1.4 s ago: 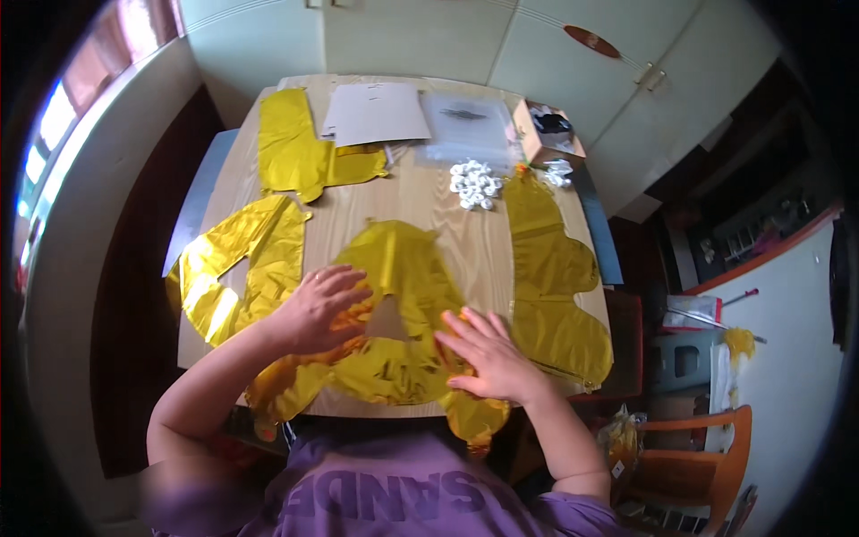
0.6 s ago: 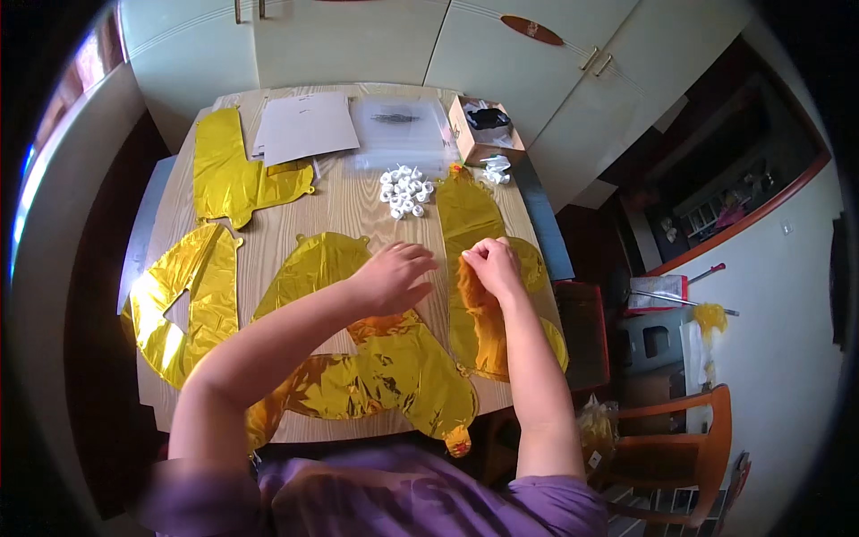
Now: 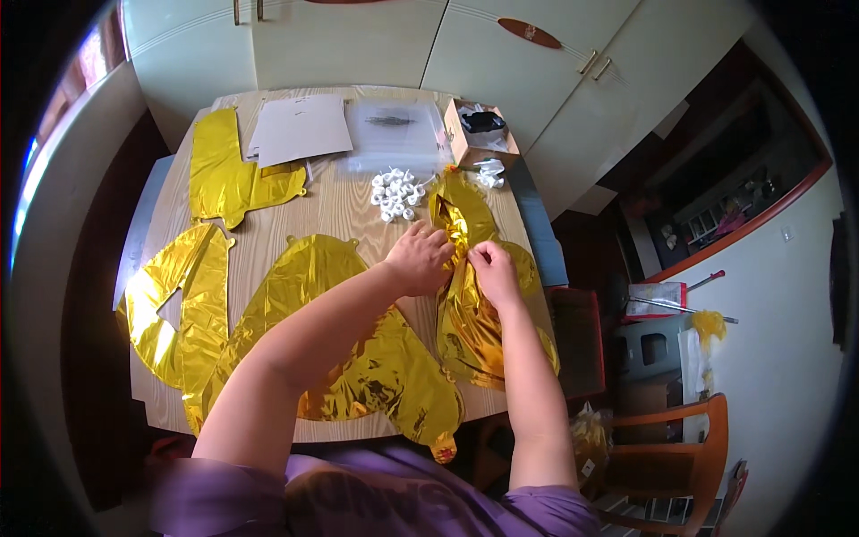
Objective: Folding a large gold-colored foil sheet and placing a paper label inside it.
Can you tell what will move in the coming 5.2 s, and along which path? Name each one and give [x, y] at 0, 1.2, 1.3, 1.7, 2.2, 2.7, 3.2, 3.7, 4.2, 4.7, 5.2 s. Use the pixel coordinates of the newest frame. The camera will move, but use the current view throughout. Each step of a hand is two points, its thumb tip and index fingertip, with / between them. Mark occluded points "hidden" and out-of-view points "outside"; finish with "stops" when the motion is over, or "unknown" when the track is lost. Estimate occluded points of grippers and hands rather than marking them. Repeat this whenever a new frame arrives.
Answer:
gold foil letter B balloon: [481, 289] [483, 274] [382, 300] [328, 307] [353, 326] [340, 309] stops
gray paper label card: [303, 128] [303, 128] [303, 128] [303, 128] [303, 128] [303, 128] [303, 128] [303, 128] [297, 126] [345, 118] [398, 145]
left hand: [450, 277]/[448, 250] [329, 298]/[331, 259] [289, 332]/[289, 294] [285, 336]/[283, 297] [304, 324]/[300, 287] [241, 238]/[242, 224] [244, 213]/[239, 208] [242, 210]/[243, 207] [242, 232]/[244, 226] [240, 215]/[239, 216] [236, 209]/[236, 199]
right hand: [471, 252]/[474, 255] [459, 234]/[459, 241] [362, 246]/[371, 253] [296, 265]/[307, 268] [321, 327]/[318, 282] [338, 291]/[336, 269] [274, 218]/[273, 212] [267, 205]/[270, 206] [307, 149]/[310, 139] [336, 121]/[336, 124] [343, 179]/[332, 173]

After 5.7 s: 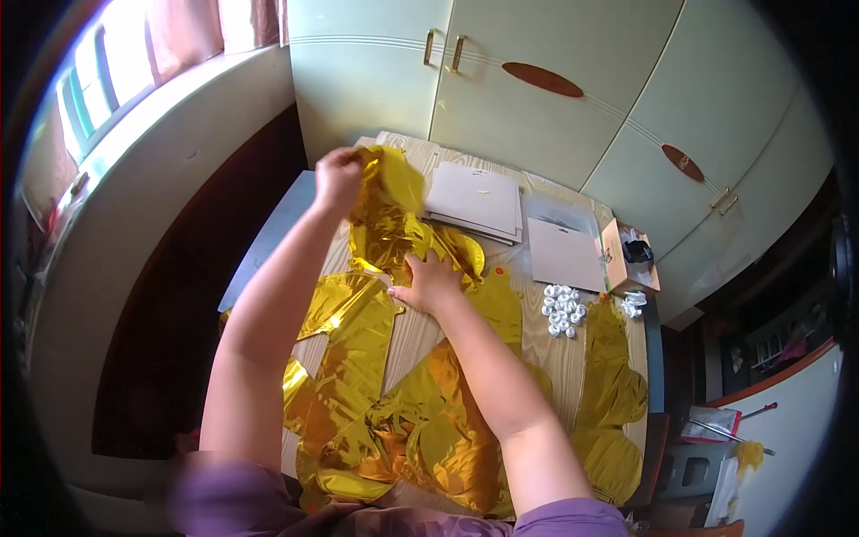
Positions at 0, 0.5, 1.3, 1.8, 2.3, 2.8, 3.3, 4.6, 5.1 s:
gold foil letter L balloon: [383, 201] [329, 140] [586, 418] [500, 429] [464, 448] [461, 458] [461, 455] [450, 465] [467, 465]
left hand: [351, 162]/[356, 155] [301, 102]/[312, 94] [522, 429]/[544, 388] [441, 372]/[453, 368] [413, 431]/[431, 405] [415, 453]/[433, 427] [416, 470]/[431, 439] [395, 450]/[423, 424] [419, 458]/[448, 434]
right hand: [390, 292]/[407, 255] [407, 268]/[425, 238] [671, 396]/[674, 387] [507, 508]/[510, 497] [464, 509]/[467, 498] [523, 494]/[548, 471] [515, 481]/[533, 473] [482, 529]/[475, 523] [515, 527]/[504, 525]

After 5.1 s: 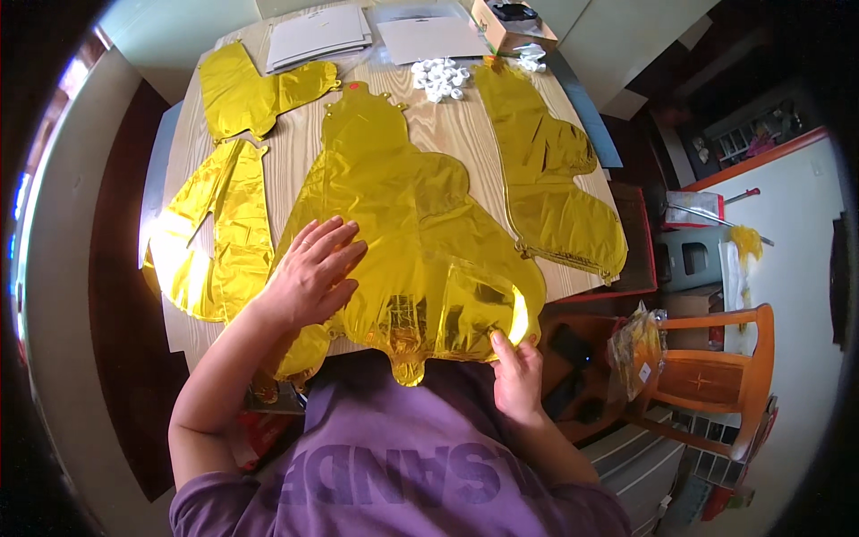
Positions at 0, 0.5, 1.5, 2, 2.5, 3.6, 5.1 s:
gold foil letter L balloon: [385, 262] [385, 256] [401, 238] [399, 238] [400, 238] [388, 232] [391, 233]
left hand: [347, 283]/[361, 241] [352, 279]/[361, 233] [387, 272]/[400, 229] [404, 273]/[418, 236] [408, 270]/[426, 236] [401, 284]/[418, 238] [398, 278]/[421, 238]
right hand: [498, 333]/[486, 336] [501, 324]/[490, 319] [517, 294]/[522, 299] [514, 292]/[520, 289] [510, 293]/[517, 290] [424, 321]/[420, 306] [453, 287]/[440, 249]

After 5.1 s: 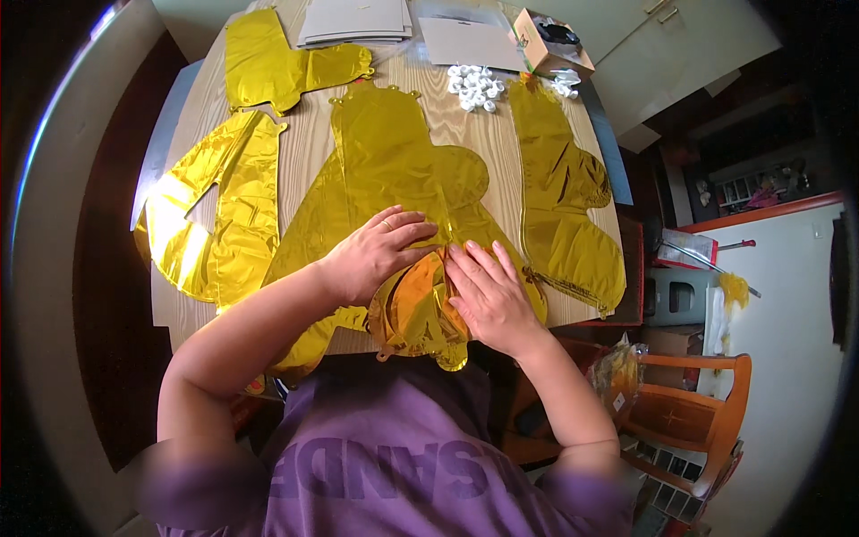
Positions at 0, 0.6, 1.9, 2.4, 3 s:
gold foil letter B balloon: [450, 185] [450, 185] [450, 185] [449, 189] [418, 194]
left hand: [403, 284]/[431, 247] [434, 292]/[461, 241] [384, 237]/[395, 198] stops
right hand: [456, 300]/[450, 261] [449, 309]/[449, 261] [484, 280]/[478, 232] [457, 174]/[469, 159] [437, 200]/[430, 171]

